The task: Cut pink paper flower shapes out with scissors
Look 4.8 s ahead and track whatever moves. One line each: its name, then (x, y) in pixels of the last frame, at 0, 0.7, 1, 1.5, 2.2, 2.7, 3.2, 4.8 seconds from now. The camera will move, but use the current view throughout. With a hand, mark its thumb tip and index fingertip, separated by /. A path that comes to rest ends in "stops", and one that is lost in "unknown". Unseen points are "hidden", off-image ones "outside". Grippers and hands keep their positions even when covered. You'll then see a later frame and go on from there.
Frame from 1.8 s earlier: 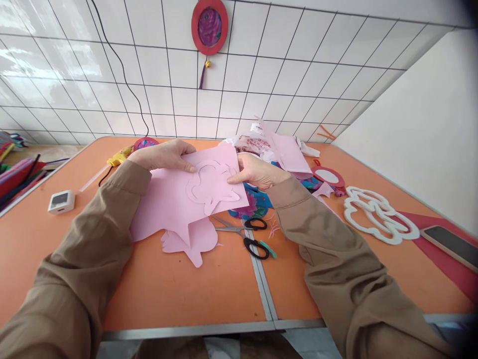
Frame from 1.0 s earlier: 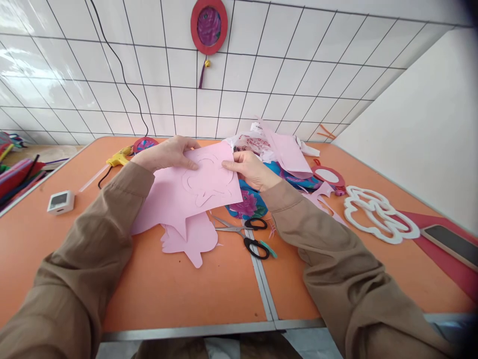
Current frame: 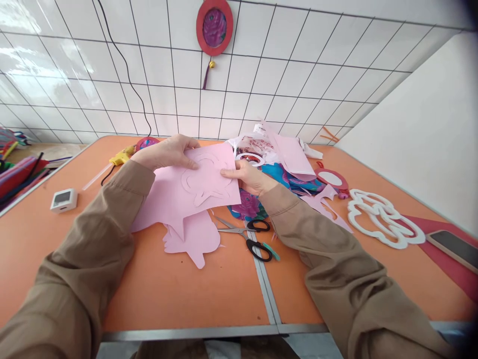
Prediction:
left hand: (200, 168)/(200, 158) (198, 167)/(196, 158) (201, 168)/(198, 160) (198, 167)/(196, 158) (201, 169)/(197, 160) (203, 169)/(198, 161) (200, 165)/(189, 159) (200, 160)/(190, 158)
right hand: (216, 176)/(217, 171) (220, 161)/(223, 170) (216, 164)/(223, 167) (229, 143)/(215, 161) (218, 165)/(218, 170) (216, 166)/(220, 168) (221, 160)/(217, 167) (216, 191)/(210, 173)

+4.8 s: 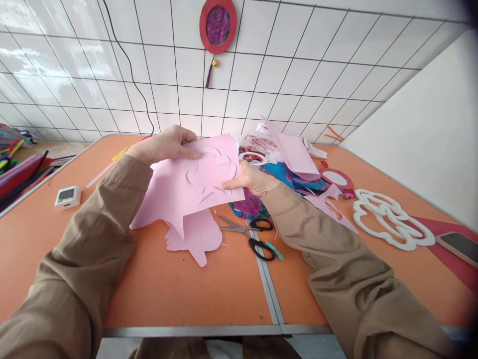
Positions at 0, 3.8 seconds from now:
right hand: (219, 190)/(212, 172) (230, 149)/(243, 163)

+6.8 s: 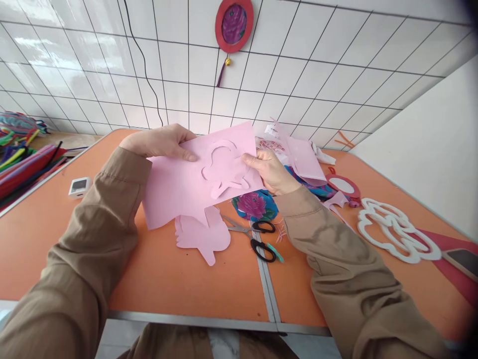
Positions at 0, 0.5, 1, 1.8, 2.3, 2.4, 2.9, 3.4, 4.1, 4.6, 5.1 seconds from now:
pink paper sheet with flower template: (201, 177) (218, 155) (219, 154) (219, 154) (213, 145) (212, 144) (219, 136) (201, 144) (186, 132) (184, 136) (179, 134)
left hand: (198, 161)/(199, 156) (171, 152)/(172, 151) (193, 139)/(195, 125) (244, 147)/(227, 145) (236, 125)/(237, 114) (232, 115)/(235, 101) (219, 103)/(212, 97) (193, 119)/(188, 113) (173, 106)/(170, 97) (171, 111)/(170, 103) (172, 113)/(170, 105)
right hand: (236, 157)/(241, 165) (257, 138)/(260, 147) (259, 139)/(259, 149) (265, 135)/(274, 158) (277, 137)/(290, 154) (270, 141)/(283, 151) (295, 117)/(264, 149) (259, 171)/(262, 175) (263, 240)/(250, 231) (267, 236)/(252, 228) unknown

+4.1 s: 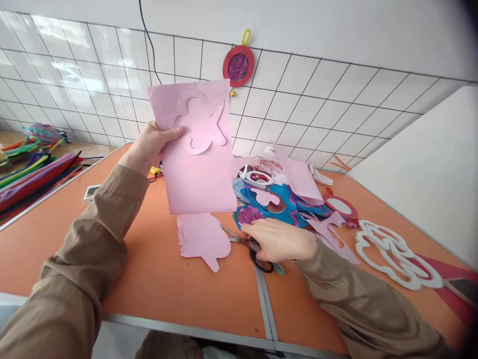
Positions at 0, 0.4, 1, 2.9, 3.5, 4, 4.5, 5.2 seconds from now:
pink paper sheet with flower template: (196, 150) (194, 153) (191, 151) (217, 169) (194, 122) (236, 196) (252, 242) (246, 244)
black-handled scissors: (252, 247) (254, 247) hidden hidden (244, 221) hidden hidden hidden
left hand: (188, 129)/(186, 121) (186, 133)/(185, 126) (187, 135)/(185, 128) (219, 144)/(213, 139) (191, 116)/(183, 102) (240, 163)/(237, 158) (266, 207)/(258, 210) (265, 211)/(262, 209)

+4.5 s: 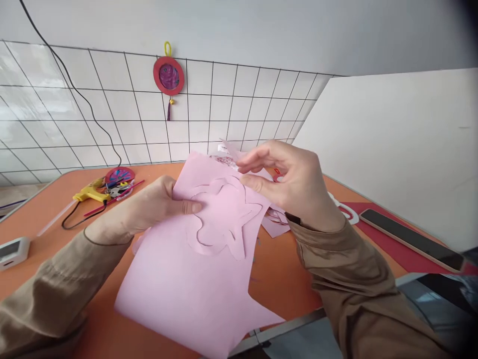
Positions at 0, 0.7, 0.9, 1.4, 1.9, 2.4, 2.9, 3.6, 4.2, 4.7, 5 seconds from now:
pink paper sheet with flower template: (202, 249) (198, 253) (197, 254) (198, 253) (199, 252) (194, 225) (194, 199) (192, 211) (190, 214) (163, 178) (129, 154)
black-handled scissors: hidden hidden hidden hidden hidden hidden hidden hidden hidden (225, 229) (216, 230)
left hand: (209, 209)/(207, 213) (209, 213)/(210, 211) (213, 209)/(206, 217) (212, 206)/(209, 217) (211, 208)/(209, 213) (195, 184)/(193, 189) (186, 172)/(179, 180) (190, 186)/(189, 185) (189, 193)/(190, 176) (157, 165)/(154, 144) (125, 147)/(116, 123)
right hand: (238, 179)/(243, 169) (228, 181)/(233, 183) (229, 180)/(233, 183) (229, 179)/(232, 183) (230, 178)/(232, 183) (263, 133)/(238, 152) (209, 197)/(215, 189) (206, 200)/(202, 183) (205, 201)/(210, 190) (215, 181)/(219, 192) (220, 232)/(218, 228)

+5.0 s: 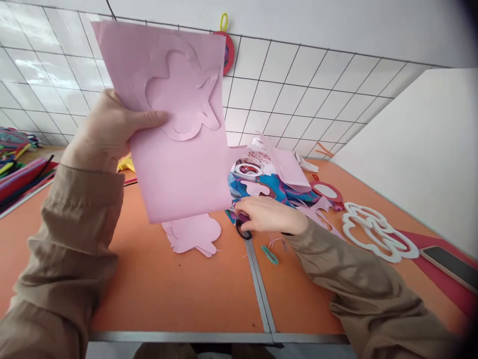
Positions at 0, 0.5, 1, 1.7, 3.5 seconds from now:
pink paper sheet with flower template: (178, 128) (192, 149) (191, 147) (177, 130) (197, 153)
black-handled scissors: (241, 221) (240, 221) (237, 220) (247, 187) (260, 180)
left hand: (179, 118)/(170, 93) (189, 135)/(186, 124) (188, 133)/(185, 121) (172, 117)/(169, 97) (194, 144)/(196, 127)
right hand: (245, 224)/(242, 220) (250, 221)/(244, 215) (253, 215)/(243, 215) (247, 198)/(239, 194) (256, 198)/(241, 185)

